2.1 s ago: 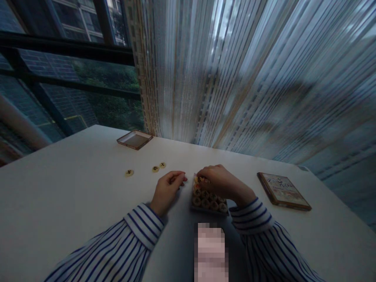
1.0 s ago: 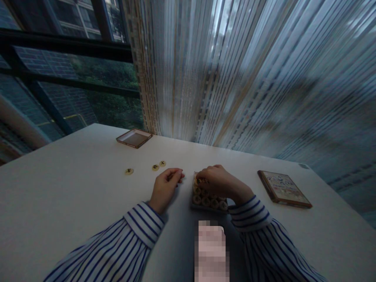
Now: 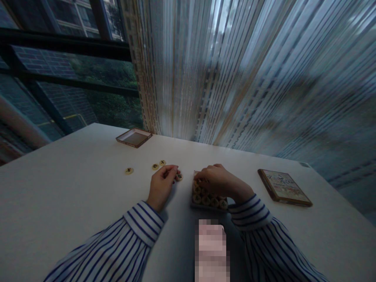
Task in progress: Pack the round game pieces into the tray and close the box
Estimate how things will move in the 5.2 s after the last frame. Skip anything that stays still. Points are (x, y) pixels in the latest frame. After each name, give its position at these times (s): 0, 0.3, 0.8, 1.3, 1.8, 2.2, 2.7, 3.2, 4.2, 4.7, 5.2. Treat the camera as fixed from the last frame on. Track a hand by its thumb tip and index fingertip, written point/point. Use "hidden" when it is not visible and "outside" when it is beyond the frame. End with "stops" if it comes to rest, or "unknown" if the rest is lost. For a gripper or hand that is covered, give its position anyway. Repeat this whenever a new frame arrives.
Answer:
round wooden game piece: (180, 177) (180, 177) (180, 177) (180, 177) (180, 177) (179, 177) (183, 172) (187, 172) stops
left hand: (178, 167)/(179, 170) (178, 167)/(179, 169) (178, 167)/(178, 169) (177, 167)/(177, 168) (178, 173)/(177, 169) (180, 181)/(177, 173) (183, 175)/(182, 169) (189, 178)/(185, 172) (186, 171)/(187, 172) stops
right hand: (202, 181)/(197, 183) (202, 181)/(197, 183) (202, 182)/(197, 182) (202, 181)/(197, 182) (201, 175)/(197, 176) (203, 168)/(198, 167) (201, 168)/(196, 167) (192, 173)/(186, 170) (191, 175)/(186, 169) stops

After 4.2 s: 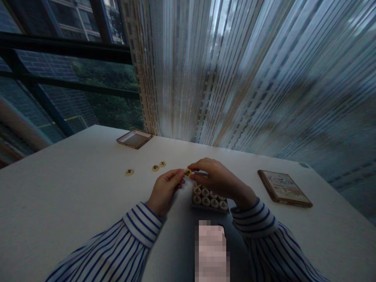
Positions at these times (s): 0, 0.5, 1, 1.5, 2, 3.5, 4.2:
round wooden game piece: (187, 173) (188, 173) (189, 173) (192, 172) (198, 174) stops
right hand: (191, 176)/(186, 171) (191, 176)/(186, 169) (189, 177)/(187, 171) (193, 175)/(191, 169) (199, 176)/(198, 172) (202, 176)/(197, 175) (202, 176)/(200, 171)

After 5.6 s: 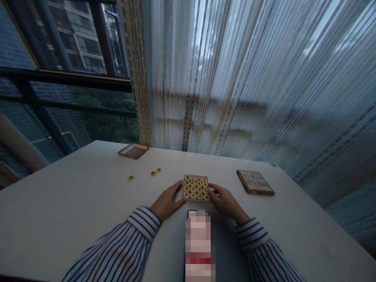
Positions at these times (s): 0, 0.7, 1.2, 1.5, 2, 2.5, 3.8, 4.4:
round wooden game piece: (159, 170) (159, 170) (158, 170) (161, 169) (165, 167) (174, 171) (187, 176) (186, 177)
left hand: (184, 202)/(184, 181) (178, 195)/(179, 185) (161, 177)/(160, 171) (161, 172)/(160, 165) (165, 170)/(166, 163) (176, 174)/(174, 168) (186, 178)/(186, 175) (184, 178)/(185, 176)
right hand: (208, 190)/(206, 185) (213, 187)/(209, 183) (195, 180)/(192, 177) (187, 179)/(183, 176) (192, 176)/(188, 172) (191, 175)/(187, 173) (188, 180)/(186, 176) (185, 182)/(184, 176)

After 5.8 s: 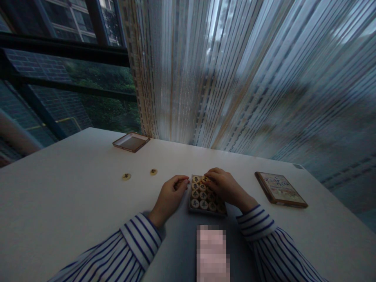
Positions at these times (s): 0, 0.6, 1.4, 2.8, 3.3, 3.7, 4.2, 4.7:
round wooden game piece: (153, 172) (153, 172) (153, 172) (153, 172) (153, 172) (153, 172) (159, 173) (169, 175)
left hand: (188, 181)/(189, 180) (188, 182)/(190, 181) (189, 183)/(191, 182) (186, 185)/(188, 181) (165, 182)/(168, 176) (156, 175)/(152, 168) (160, 174)/(161, 170) (172, 178)/(172, 168)
right hand: (205, 181)/(203, 177) (208, 180)/(204, 177) (207, 180)/(203, 179) (211, 174)/(206, 171) (198, 176)/(194, 172) (184, 179)/(181, 175) (185, 183)/(181, 179) (195, 182)/(190, 177)

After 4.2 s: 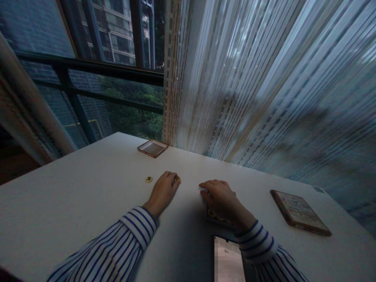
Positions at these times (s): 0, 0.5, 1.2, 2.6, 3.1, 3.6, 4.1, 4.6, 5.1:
round wooden game piece: (177, 179) (189, 182) (223, 180) (231, 185) (228, 191) stops
left hand: (179, 181)/(179, 176) (192, 186)/(191, 176) (226, 178)/(226, 175) (210, 177)/(208, 177) (209, 178)/(209, 179) stops
right hand: (203, 192)/(198, 187) (213, 192)/(207, 187) (227, 185)/(223, 180) (232, 188)/(229, 184) (229, 193)/(226, 189) (227, 194)/(226, 190) (227, 194)/(226, 191) (231, 194)/(227, 192) (231, 194)/(226, 194)

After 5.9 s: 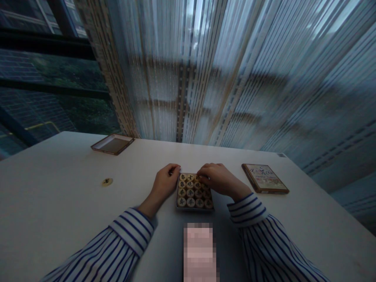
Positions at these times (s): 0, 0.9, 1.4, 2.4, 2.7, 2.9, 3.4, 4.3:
round wooden game piece: (107, 182) (107, 182) (107, 182) (107, 182) (107, 182) (105, 183) (107, 183) (143, 184)
left hand: (179, 168)/(181, 169) (181, 187)/(180, 177) (177, 208)/(179, 186) (130, 204)/(134, 204) (105, 193)/(107, 185) (106, 186)/(104, 178) (109, 183)/(113, 180) (142, 188)/(145, 177)
right hand: (201, 178)/(197, 178) (212, 200)/(207, 182) (210, 207)/(206, 187) (164, 196)/(164, 187) (139, 194)/(138, 190) (133, 193)/(135, 193) (132, 198)/(133, 192) (159, 184)/(156, 175)

